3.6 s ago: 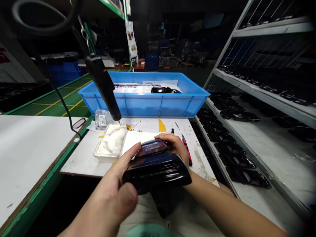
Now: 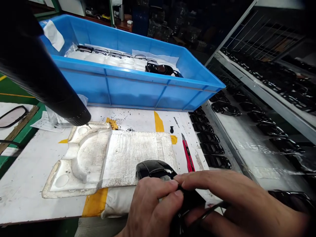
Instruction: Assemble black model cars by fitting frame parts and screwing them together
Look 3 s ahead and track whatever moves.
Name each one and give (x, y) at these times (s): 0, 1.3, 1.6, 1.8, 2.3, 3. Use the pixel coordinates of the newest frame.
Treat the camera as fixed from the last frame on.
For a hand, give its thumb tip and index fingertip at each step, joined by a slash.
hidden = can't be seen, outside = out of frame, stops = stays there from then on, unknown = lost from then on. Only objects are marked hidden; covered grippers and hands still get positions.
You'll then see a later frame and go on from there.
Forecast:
black model car body shell: (165, 191) outside outside outside outside (203, 201)
tinted striped rear window piece: (210, 211) (190, 224) (185, 221) (181, 215) outside outside
left hand: (184, 218)/(181, 196) (175, 233)/(176, 197) outside/(173, 208) (162, 227)/(166, 206) (169, 227)/(197, 232) (215, 236)/(162, 158)

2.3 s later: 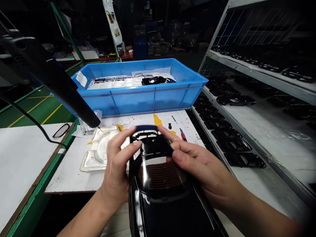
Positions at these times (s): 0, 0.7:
black model car body shell: (163, 181) (161, 148)
tinted striped rear window piece: (161, 174) (166, 169)
left hand: (144, 167)/(140, 146) (167, 165)/(141, 132)

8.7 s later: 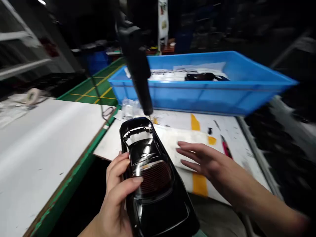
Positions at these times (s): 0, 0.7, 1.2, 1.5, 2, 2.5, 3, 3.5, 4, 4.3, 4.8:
black model car body shell: (153, 176) (187, 158) (186, 156) (186, 154) (186, 153) (184, 151) (185, 153) (185, 155) (186, 154) (185, 155) (183, 156)
tinted striped rear window piece: (154, 178) (188, 167) hidden hidden hidden hidden hidden hidden hidden (186, 165) (185, 164)
left hand: (155, 217)/(140, 177) (181, 196)/(181, 156) (203, 165)/(182, 134) (204, 163)/(181, 134) (197, 160)/(183, 141) (192, 159)/(185, 146) (203, 170)/(184, 145) (195, 157)/(185, 147) (191, 162)/(176, 141) (187, 171)/(176, 156) (189, 183)/(176, 154)
right hand: (207, 164)/(186, 151) (192, 154)/(196, 158) (188, 159)/(182, 131) (191, 163)/(180, 131) (192, 164)/(180, 130) (194, 164)/(179, 131) (192, 161)/(182, 131) (195, 161)/(179, 134) (196, 157)/(190, 131) (214, 176)/(214, 178) (194, 177)/(200, 186)

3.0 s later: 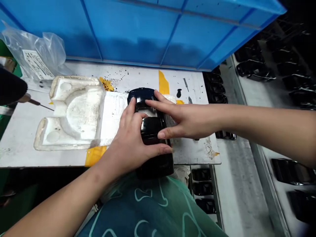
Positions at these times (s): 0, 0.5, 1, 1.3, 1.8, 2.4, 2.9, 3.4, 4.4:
black model car body shell: (151, 130) (150, 134) (152, 133) (150, 134) (148, 137) (145, 135) (144, 130) stops
left hand: (171, 150)/(149, 120) (163, 134)/(151, 123) (158, 143)/(138, 117) (153, 154)/(140, 136) (155, 170)/(141, 134) (160, 176)/(141, 135) (163, 183)/(143, 137) stops
right hand: (159, 139)/(147, 100) (162, 136)/(143, 105) (163, 135)/(157, 99) (183, 159)/(183, 161) (161, 165)/(168, 170) (155, 151)/(152, 143) (149, 140)/(145, 130) (146, 137)/(147, 131) (150, 137)/(147, 126)

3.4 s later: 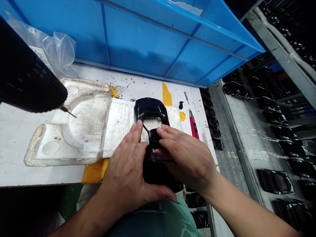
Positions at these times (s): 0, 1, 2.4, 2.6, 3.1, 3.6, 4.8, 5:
black model car body shell: (154, 142) (155, 141) (161, 148) (161, 148) hidden hidden hidden hidden
left hand: (178, 205)/(150, 149) (175, 203)/(149, 148) (155, 165)/(150, 146) (158, 159)/(150, 148) unknown
right hand: (157, 150)/(157, 143) (160, 149)/(159, 138) (186, 190)/(180, 158) (184, 168)/(175, 144) unknown

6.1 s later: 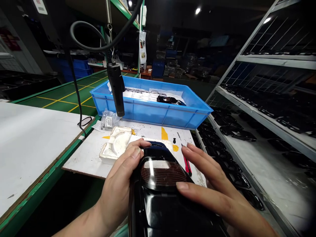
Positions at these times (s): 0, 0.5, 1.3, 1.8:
black model car body shell: (165, 191) (167, 189) (172, 191) (166, 182)
tinted striped rear window piece: (163, 174) (166, 174) (165, 167) (159, 161)
left hand: (138, 145)/(151, 145) (148, 156)/(152, 166) (147, 150)/(152, 156) (134, 143)/(147, 157)
right hand: outside/(180, 190) outside/(182, 194) (210, 181)/(186, 175) unknown

